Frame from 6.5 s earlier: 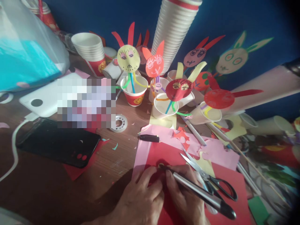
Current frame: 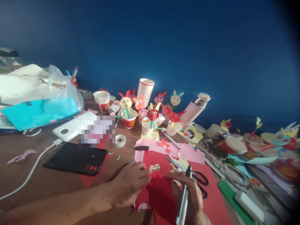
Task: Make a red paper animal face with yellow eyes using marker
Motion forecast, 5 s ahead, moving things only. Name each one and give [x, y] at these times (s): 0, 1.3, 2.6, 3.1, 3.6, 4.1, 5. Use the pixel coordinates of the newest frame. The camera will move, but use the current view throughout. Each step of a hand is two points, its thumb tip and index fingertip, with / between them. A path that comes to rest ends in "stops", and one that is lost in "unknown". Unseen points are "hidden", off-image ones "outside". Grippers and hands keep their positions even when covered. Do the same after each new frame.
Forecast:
silver and black marker: [184, 197] [157, 196] [166, 187] [155, 178] [143, 156] stops
red paper face with yellow eyes: [155, 169] [155, 169] [147, 166] [145, 170] [148, 168] [150, 170] [147, 172]
left hand: [140, 186]/[151, 184] [137, 166]/[141, 163] [141, 163]/[137, 161] [138, 167]/[136, 163] [143, 163]/[138, 164] [146, 169]/[141, 167] [143, 171]/[139, 170]
right hand: [174, 182]/[173, 178] [158, 190]/[149, 184] [174, 179]/[163, 169] [176, 175]/[164, 162] [154, 172]/[157, 186] [155, 176]/[156, 188] [153, 177]/[153, 189]

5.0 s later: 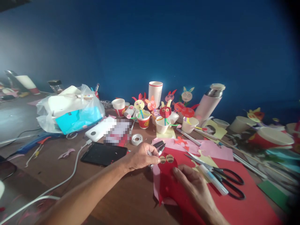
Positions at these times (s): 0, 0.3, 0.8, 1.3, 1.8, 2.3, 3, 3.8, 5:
red paper face with yellow eyes: [166, 162] [166, 163] [167, 162] [168, 162] [171, 169] [172, 169] [171, 169] [171, 170] [171, 154]
left hand: [162, 161]/[158, 162] [161, 162]/[158, 162] [161, 158]/[160, 159] [168, 162]/[160, 165] [174, 168]/[163, 170] [175, 169]/[163, 171] [173, 170]/[163, 170] [177, 170]/[164, 173] [165, 151]/[158, 154]
right hand: [173, 168]/[175, 182] [173, 169]/[175, 183] [173, 167]/[174, 181] [177, 163]/[173, 176] [173, 162]/[171, 169] [174, 163]/[170, 172] [174, 164]/[168, 167] [174, 163]/[170, 167] [181, 156]/[179, 166]

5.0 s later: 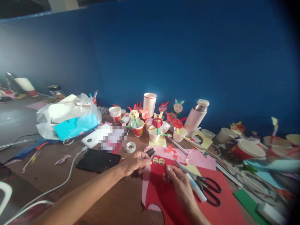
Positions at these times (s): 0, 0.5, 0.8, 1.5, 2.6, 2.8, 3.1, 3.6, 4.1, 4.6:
silver and black marker: [150, 155] [150, 155] [150, 155] [139, 165] [170, 172] [177, 174] [174, 173] stops
red paper face with yellow eyes: [159, 164] [162, 179] [160, 179] [159, 179] [161, 181] [160, 181] stops
left hand: [153, 162]/[148, 164] [154, 179]/[153, 184] [152, 175]/[150, 181] [164, 209]/[161, 202] [168, 207]/[165, 203] [168, 210]/[164, 205] [169, 211]/[166, 203] [170, 213]/[167, 207] stops
right hand: [166, 167]/[165, 176] [185, 164]/[184, 174] [179, 160]/[178, 169] [148, 160]/[143, 160] unknown

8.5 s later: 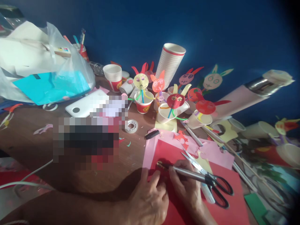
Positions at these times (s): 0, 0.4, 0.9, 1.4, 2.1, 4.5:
silver and black marker: [188, 173] [189, 173] [189, 173] [191, 177] [186, 177] [200, 180]
right hand: [172, 166]/[174, 170] [173, 165]/[175, 171] [173, 165]/[176, 172] [172, 165]/[175, 165] [170, 166]/[172, 173] [180, 168]/[180, 173]

